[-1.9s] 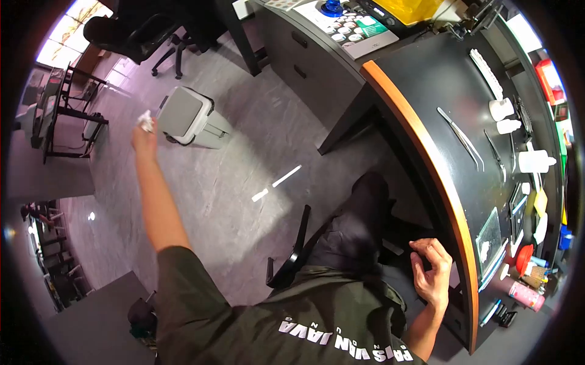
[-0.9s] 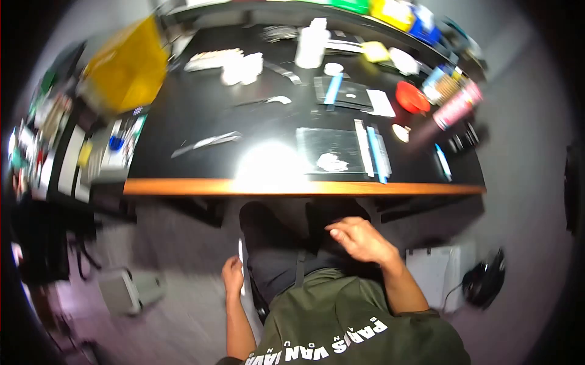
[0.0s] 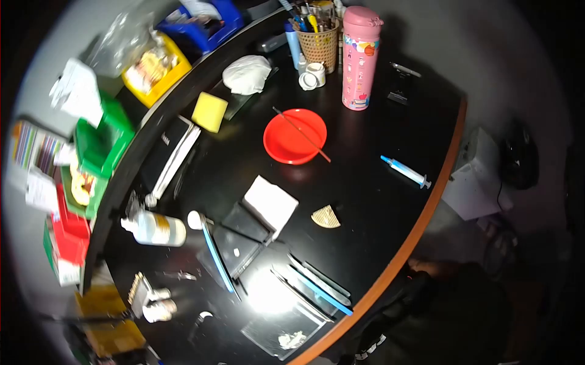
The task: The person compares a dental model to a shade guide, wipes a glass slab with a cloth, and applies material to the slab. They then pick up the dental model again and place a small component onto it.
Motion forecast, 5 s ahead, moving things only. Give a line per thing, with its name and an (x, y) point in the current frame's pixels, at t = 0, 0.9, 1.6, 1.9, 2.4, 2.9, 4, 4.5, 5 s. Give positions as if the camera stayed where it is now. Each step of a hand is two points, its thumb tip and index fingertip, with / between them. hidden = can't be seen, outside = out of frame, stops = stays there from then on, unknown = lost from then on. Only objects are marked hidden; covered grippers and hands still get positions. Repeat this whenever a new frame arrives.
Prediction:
small powder bottle with white cap: (156, 312) (156, 312) (156, 312) (156, 312) (156, 312) (156, 312) outside outside outside
left hand: (306, 333)/(316, 331) (286, 352)/(287, 347) (308, 324)/(287, 325) (306, 325)/(290, 324) outside outside outside (247, 364)/outside outside
right hand: (405, 273)/(401, 265) (381, 259)/(375, 250) (338, 295)/(329, 283) outside/(333, 364) (363, 280)/(364, 273) (359, 281)/(361, 277) (341, 295)/(346, 288) (322, 306)/(326, 303) (319, 304)/(327, 301)

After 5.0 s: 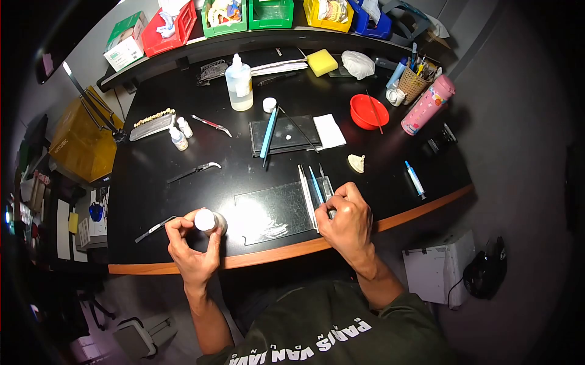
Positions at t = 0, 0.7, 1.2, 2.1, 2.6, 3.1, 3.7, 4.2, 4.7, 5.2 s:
small powder bottle with white cap: (210, 222) (211, 223) (202, 198) (196, 182) stops
cream plaster dental model: (356, 163) (356, 162) (322, 163) (268, 177) (266, 178) (273, 175) (281, 172) (280, 169) (282, 167) (291, 161)
tiny white dental crown: hidden hidden hidden hidden hidden (271, 182) (274, 182) (272, 178) (272, 177) (265, 172)
left hand: (216, 229)/(194, 223) (215, 237)/(194, 246) (212, 207)/(189, 184) (272, 187)/(266, 167) (271, 188)/(266, 171) (271, 190)/(267, 176) (273, 189)/(273, 177) (272, 184)/(271, 173) (272, 182)/(271, 173) (268, 175)/(264, 167)
right hand: (324, 207)/(330, 209) (360, 167)/(371, 150) (327, 172)/(331, 138) (277, 183)/(276, 171) (277, 185)/(274, 174) (279, 185)/(273, 172) (287, 183)/(279, 173) (282, 179)/(278, 168) (282, 175)/(281, 169) (292, 164)/(293, 160)

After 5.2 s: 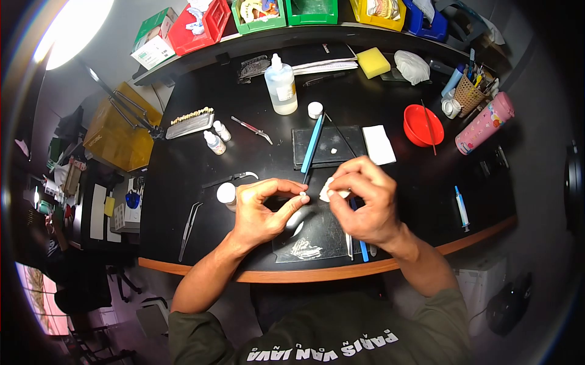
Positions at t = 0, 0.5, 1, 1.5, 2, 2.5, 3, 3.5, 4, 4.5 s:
cream plaster dental model: (331, 191) (395, 205) stops
tiny white dental crown: (303, 194) (305, 199) (303, 197) (304, 200) hidden hidden hidden hidden (310, 211) (310, 210)
left hand: (305, 198)/(302, 189) (305, 203)/(302, 197) (302, 200)/(298, 196) (303, 204)/(300, 198) (298, 197)/(306, 195) (297, 202)/(307, 199) (287, 197)/(301, 201) (287, 200)/(300, 204) (305, 212)/(315, 205) (307, 215)/(317, 203)
right hand: (333, 191)/(333, 188) (401, 204)/(403, 201) (410, 205)/(411, 195) (369, 224)/(373, 216) (377, 222)/(379, 219) (375, 226)/(375, 218) (374, 226)/(374, 220) (373, 227)/(374, 221) (316, 216)/(316, 205) (318, 211)/(320, 206)

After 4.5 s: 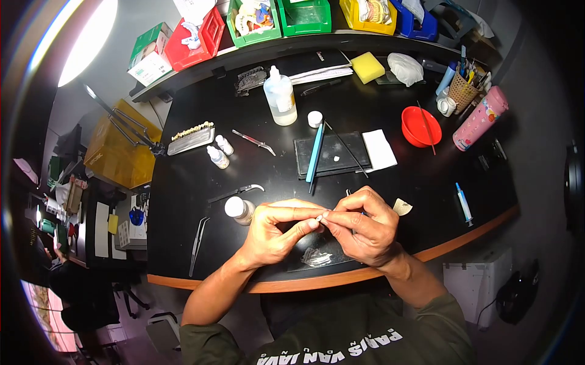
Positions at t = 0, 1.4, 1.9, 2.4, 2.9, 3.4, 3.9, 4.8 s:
left hand: (317, 223)/(326, 211) (254, 266)/(261, 277) (260, 302)/(267, 297) (172, 296)/(178, 301) outside unknown
right hand: (327, 219)/(329, 214) (373, 240)/(377, 240) (330, 307)/(327, 307) (212, 323)/(199, 319) unknown

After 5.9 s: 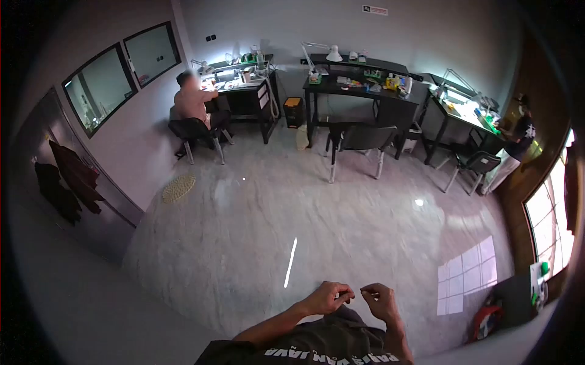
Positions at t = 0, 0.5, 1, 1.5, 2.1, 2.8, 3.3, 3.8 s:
left hand: (350, 295)/(351, 295) (306, 198)/(308, 204) (311, 133)/(308, 136) (325, 129)/(326, 132) (336, 125)/(337, 129) (340, 128)/(340, 133) stops
right hand: (364, 292)/(363, 289) (316, 176)/(313, 174) (319, 147)/(318, 147) (334, 118)/(333, 118) (342, 118)/(340, 119) (343, 122)/(342, 124) stops

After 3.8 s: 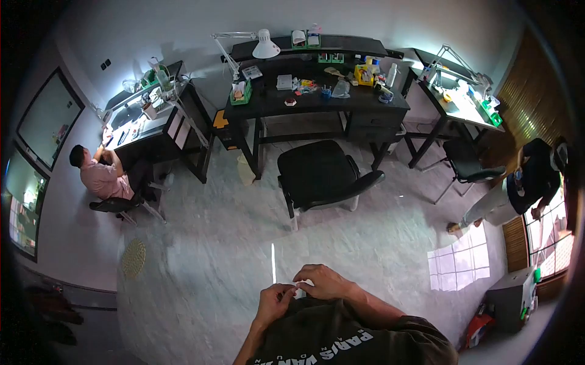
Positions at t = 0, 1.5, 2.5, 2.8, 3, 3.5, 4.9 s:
left hand: (293, 289)/(294, 288) (215, 176)/(217, 179) (192, 197)/(197, 201) (189, 200)/(195, 204) (184, 207)/(190, 212) (177, 222)/(180, 227) (163, 322)/(172, 324)
right hand: (299, 285)/(296, 282) (264, 141)/(267, 147) (204, 175)/(206, 176) (206, 183)/(211, 188) (198, 193)/(207, 197) (191, 224)/(203, 225) (181, 329)/(186, 333)

